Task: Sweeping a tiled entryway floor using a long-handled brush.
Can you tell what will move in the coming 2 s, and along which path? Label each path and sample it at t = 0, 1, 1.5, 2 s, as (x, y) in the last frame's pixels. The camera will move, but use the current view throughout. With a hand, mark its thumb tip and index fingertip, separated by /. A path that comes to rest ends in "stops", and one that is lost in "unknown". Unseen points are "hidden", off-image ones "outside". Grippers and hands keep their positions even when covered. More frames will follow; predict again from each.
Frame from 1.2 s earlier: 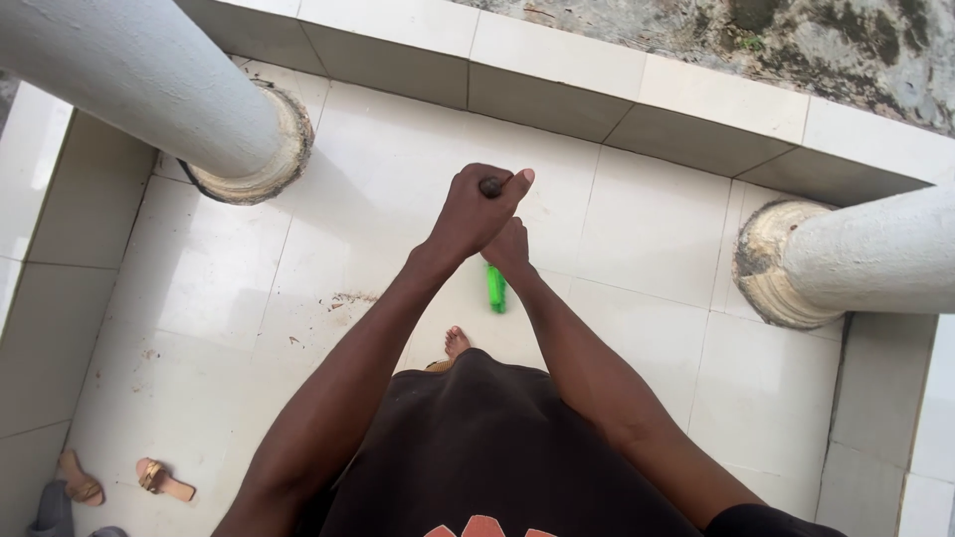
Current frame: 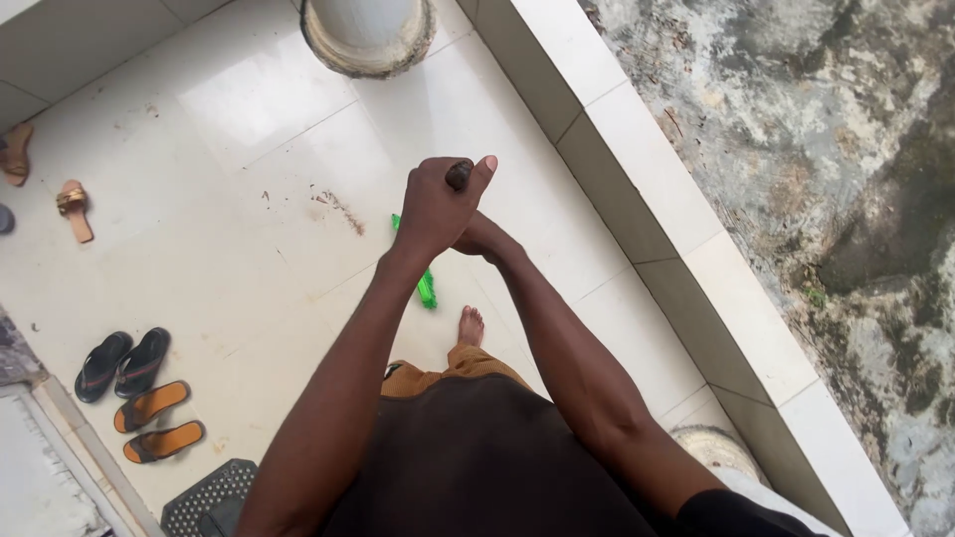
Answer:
green long-handled brush: (425, 257) outside (290, 495) outside
left hand: (492, 160)/(452, 200) (337, 441)/(356, 455) (302, 367)/(315, 371) (338, 461)/(355, 465)
right hand: (428, 226)/(426, 210) (273, 482)/(321, 481) (135, 494)/(211, 476) (249, 513)/(290, 496)

